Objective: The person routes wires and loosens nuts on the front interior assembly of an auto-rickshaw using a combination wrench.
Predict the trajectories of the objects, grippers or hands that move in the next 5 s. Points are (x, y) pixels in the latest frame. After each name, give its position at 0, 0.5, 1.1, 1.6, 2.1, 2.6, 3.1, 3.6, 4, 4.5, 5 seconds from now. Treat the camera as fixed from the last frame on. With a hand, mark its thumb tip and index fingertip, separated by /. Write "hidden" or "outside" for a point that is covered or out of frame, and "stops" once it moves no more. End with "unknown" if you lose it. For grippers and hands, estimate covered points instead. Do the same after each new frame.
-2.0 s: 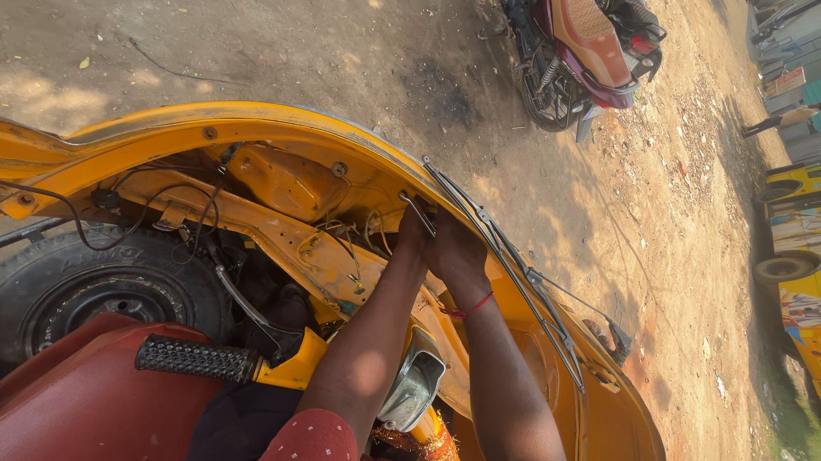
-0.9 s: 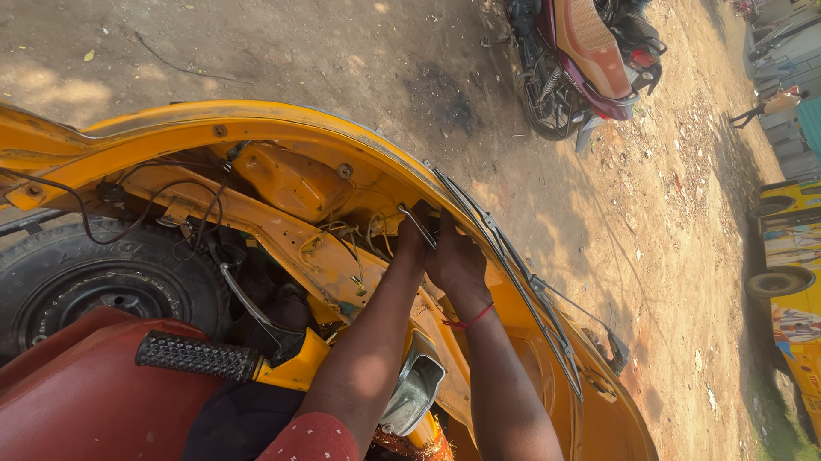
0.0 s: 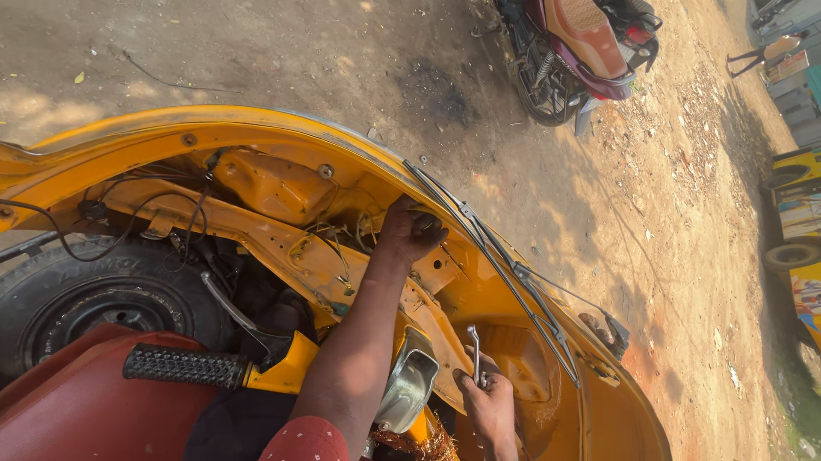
long ring spanner: (476, 357) (461, 356) (449, 354) (444, 353) (442, 353) (442, 353) (443, 351) (445, 356) (452, 349) (486, 330) (490, 312)
short open-ended spanner: hidden hidden hidden hidden hidden hidden hidden hidden hidden (473, 370) (454, 341)
left hand: (423, 189)/(420, 205) (413, 191)/(420, 208) (417, 186)/(425, 199) (418, 188)/(425, 199) (417, 191)/(425, 200) (417, 190)/(427, 200) (415, 196)/(421, 206) (402, 192)/(413, 192) (395, 194)/(420, 204) (487, 305)/(482, 304) (465, 330)/(469, 326)
right hand: (458, 374)/(467, 350) (445, 376)/(451, 353) (438, 376)/(442, 358) (435, 376)/(439, 358) (433, 374)/(433, 362) (430, 373)/(430, 360) (432, 373)/(432, 364) (433, 378)/(433, 370) (441, 372)/(440, 361) (496, 322)/(485, 316) (510, 300)/(500, 298)

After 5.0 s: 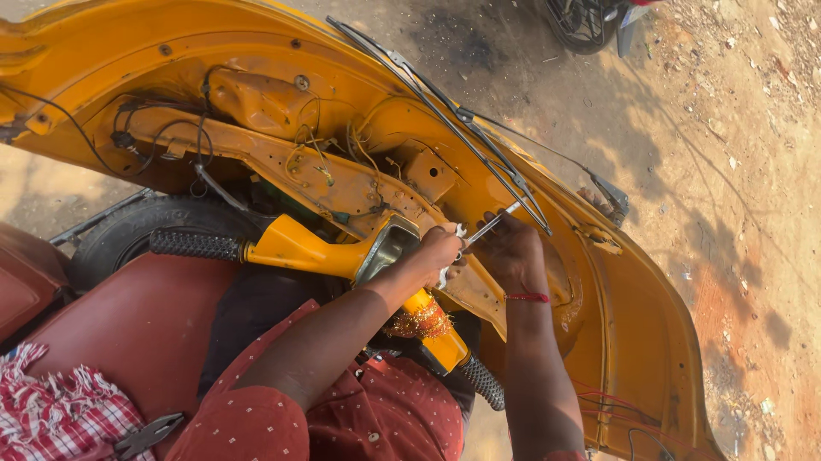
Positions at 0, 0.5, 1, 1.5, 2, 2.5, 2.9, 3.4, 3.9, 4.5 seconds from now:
long ring spanner: (488, 227) (499, 242) (490, 209) (479, 211) (496, 214) (508, 208) (476, 208) (490, 210) (504, 212) (451, 181)
short open-ended spanner: (452, 254) (473, 230) (492, 209) (489, 203) (485, 196) (484, 199) (483, 201) (482, 202) (482, 203) (475, 202)
left hand: (461, 241)/(466, 240) (482, 167)/(486, 156) (488, 175)/(495, 174) (494, 174)/(493, 182) (483, 163)/(488, 164) (484, 167)/(486, 160) (487, 171)/(495, 167) (480, 171)/(483, 169) (481, 170)/(486, 164) (481, 167)/(488, 159)
right hand: (509, 217)/(499, 216) (509, 225)/(499, 224) (497, 186)/(487, 187) (491, 179)/(484, 182) (498, 190)/(487, 196) (512, 184)/(509, 203) (488, 172)/(480, 183) (501, 189)/(500, 201) (505, 185)/(502, 204) (475, 163)/(459, 160)

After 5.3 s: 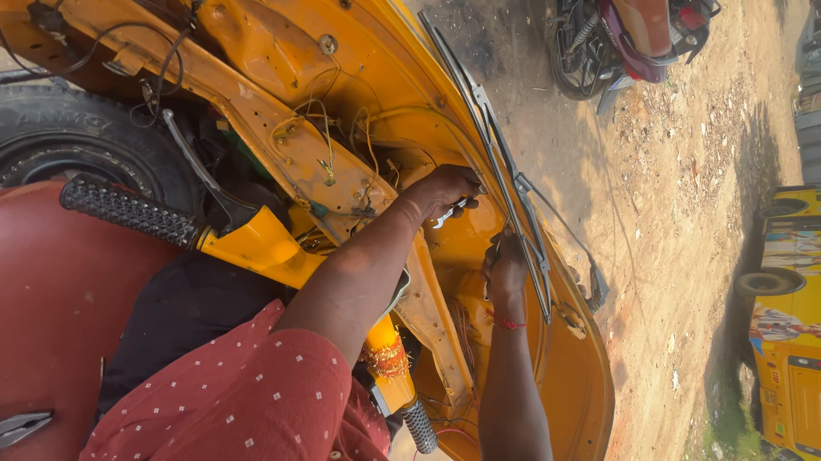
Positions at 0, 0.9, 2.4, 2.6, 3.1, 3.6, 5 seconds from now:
long ring spanner: (493, 262) (475, 245) (456, 209) (476, 252) (468, 237) (460, 222) (464, 211)
short open-ended spanner: (453, 210) (457, 216) hidden (456, 212) (459, 204) (473, 198) hidden
right hand: (508, 221)/(495, 233) (492, 215)/(478, 221) (497, 184)/(488, 189) (497, 219)/(482, 227) (511, 220)/(503, 234) (497, 197)/(477, 202) (506, 187)/(489, 185)

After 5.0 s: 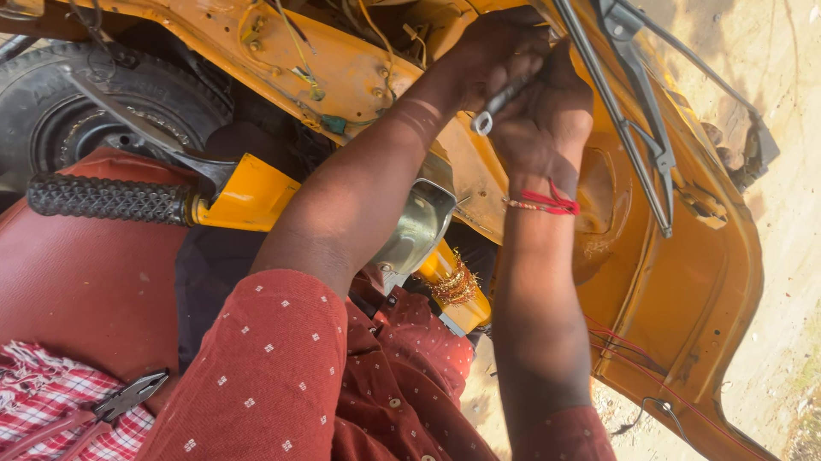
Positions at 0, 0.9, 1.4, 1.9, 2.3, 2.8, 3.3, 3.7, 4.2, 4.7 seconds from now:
long ring spanner: (516, 90) (547, 119) (487, 68) (496, 80) (504, 89) (502, 122) (501, 94) (577, 101) (532, 123) (500, 104)
short open-ended spanner: hidden (515, 71) (509, 74) (501, 77) (517, 52) (505, 81) (501, 78) (499, 76) (501, 71) (484, 77)
left hand: (545, 27)/(554, 26) (557, 17)/(563, 13) (528, 2)/(546, 4) (552, 26)/(547, 27) (541, 22)/(542, 28) (554, 25)/(554, 21) (540, 34)/(544, 38) (544, 31)/(547, 28) (540, 29)/(546, 20) (533, 20)/(531, 24)
right hand: (582, 29)/(551, 36) (588, 63)/(559, 95) (549, 11)/(526, 26) (593, 93)/(576, 118) (556, 38)/(536, 53) (560, 57)/(527, 73) (554, 34)/(535, 54) (590, 82)/(576, 104) (564, 75)/(536, 100) (568, 92)/(553, 109)

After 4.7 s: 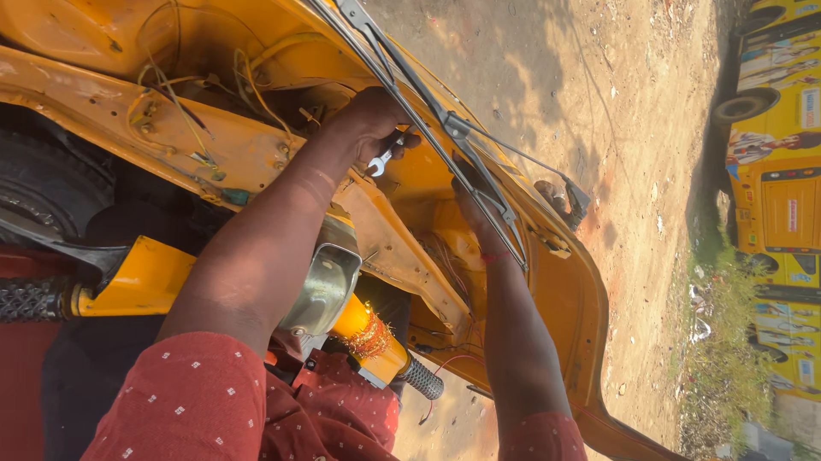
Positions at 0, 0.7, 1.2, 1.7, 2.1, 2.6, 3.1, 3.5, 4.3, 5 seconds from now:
long ring spanner: (402, 177) (360, 155) (365, 164) (369, 172) (373, 178) (367, 162) (383, 164) (397, 166) (420, 195) (402, 188)
left hand: (422, 111)/(421, 114) (387, 89)/(399, 96) (411, 105)/(407, 121) (410, 106)/(410, 114) (401, 101)/(400, 120) (401, 103)/(409, 111) (423, 114)/(419, 123) (432, 110)/(429, 119) (429, 121)/(432, 120) (427, 120)/(427, 124)
right hand: (457, 163)/(447, 176) (418, 116)/(395, 111) (474, 155)/(460, 171) (460, 153)/(448, 172) (418, 131)/(396, 129) (430, 118)/(414, 113) (471, 161)/(463, 173) (439, 125)/(421, 133) (446, 147)/(426, 162) (470, 167)/(459, 176)

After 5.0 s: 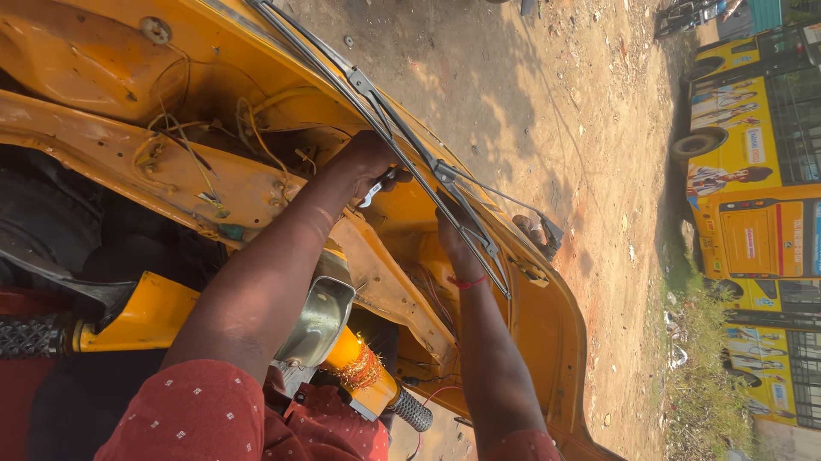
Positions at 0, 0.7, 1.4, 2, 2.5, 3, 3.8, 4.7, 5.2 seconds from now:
long ring spanner: (389, 217) (372, 211) (382, 198) (405, 217) (438, 220) (396, 210) hidden (403, 214) (372, 168)
short open-ended spanner: (378, 187) hidden hidden (399, 183) (381, 179) (398, 178) (387, 177) (393, 183) hidden
left hand: (411, 152)/(411, 155) (412, 153)/(408, 162) (410, 157)/(411, 155) (416, 150)/(420, 148) (418, 148)/(416, 151) (412, 147)/(416, 143) (419, 152)/(421, 147) (410, 147)/(415, 145) (388, 132)/(405, 134)
right hand: (452, 194)/(443, 203) (417, 167)/(399, 171) (422, 154)/(413, 164) (431, 173)/(419, 183) (441, 184)/(427, 195) (428, 177)/(410, 180) (466, 184)/(457, 197) (429, 172)/(417, 179) (419, 137)/(406, 133)

